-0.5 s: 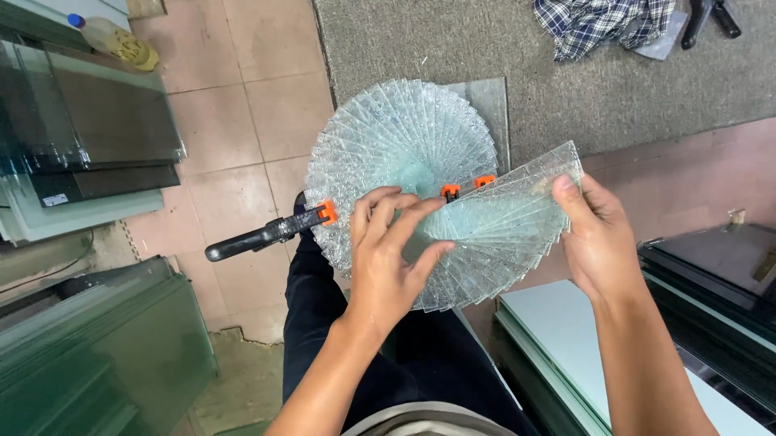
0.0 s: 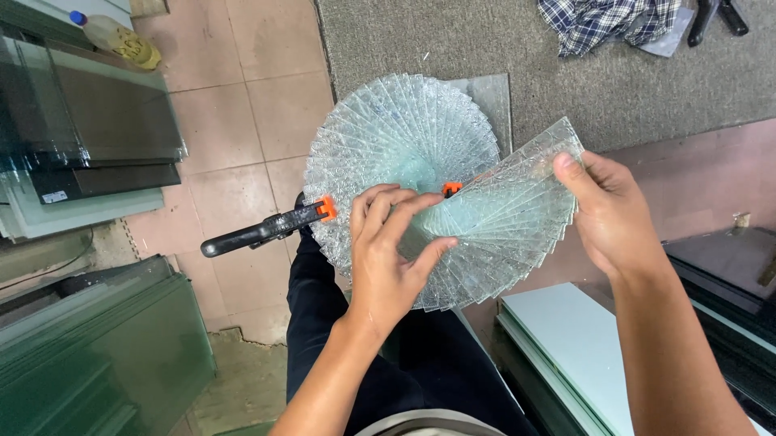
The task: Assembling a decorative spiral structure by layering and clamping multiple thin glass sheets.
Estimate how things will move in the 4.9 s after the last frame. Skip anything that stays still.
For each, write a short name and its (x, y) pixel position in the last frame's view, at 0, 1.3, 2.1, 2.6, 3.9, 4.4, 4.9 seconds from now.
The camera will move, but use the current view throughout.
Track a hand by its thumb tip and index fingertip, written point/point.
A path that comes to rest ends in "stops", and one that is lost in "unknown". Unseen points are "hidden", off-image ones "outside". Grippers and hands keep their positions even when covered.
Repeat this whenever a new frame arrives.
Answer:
textured clear glass strip: (506, 180) (503, 175) (498, 176) (501, 179) (482, 245) (404, 221) (333, 199)
right hand: (560, 159)/(539, 170) (566, 148)/(531, 141) (578, 164)/(548, 150) (563, 193)/(554, 172) (550, 256)/(545, 237) (564, 223)/(537, 218) (579, 256)/(556, 242)

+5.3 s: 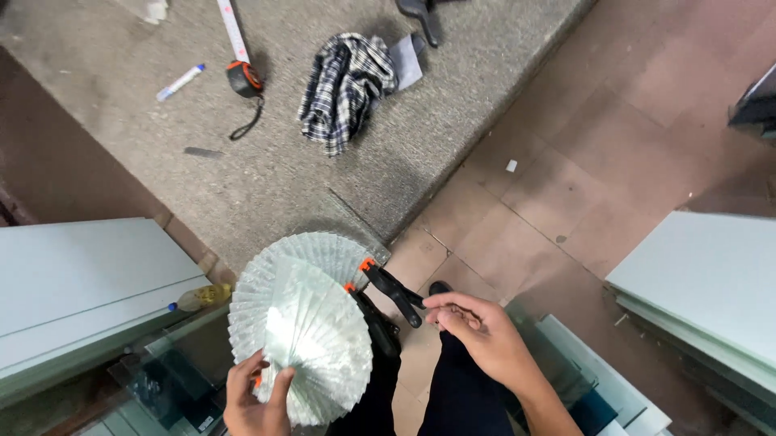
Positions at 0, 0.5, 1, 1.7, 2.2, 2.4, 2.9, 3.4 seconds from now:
textured clear glass strip: (290, 312) (301, 310) (297, 306) (318, 297) (322, 294) (314, 299) (311, 301) (300, 309)
left hand: (290, 364)/(263, 352) (295, 363)/(275, 346) (294, 364)/(273, 346) (279, 375)/(262, 352) (269, 380)/(267, 348) (269, 378)/(265, 352) (276, 369)/(265, 352) (289, 366)/(275, 350)
right hand: (440, 311)/(422, 307) (349, 279)/(336, 277) (319, 287)/(318, 275) (374, 274)/(369, 253) (380, 267)/(381, 243) (365, 275)/(367, 249) (360, 286)/(356, 265) (322, 298)/(320, 292)

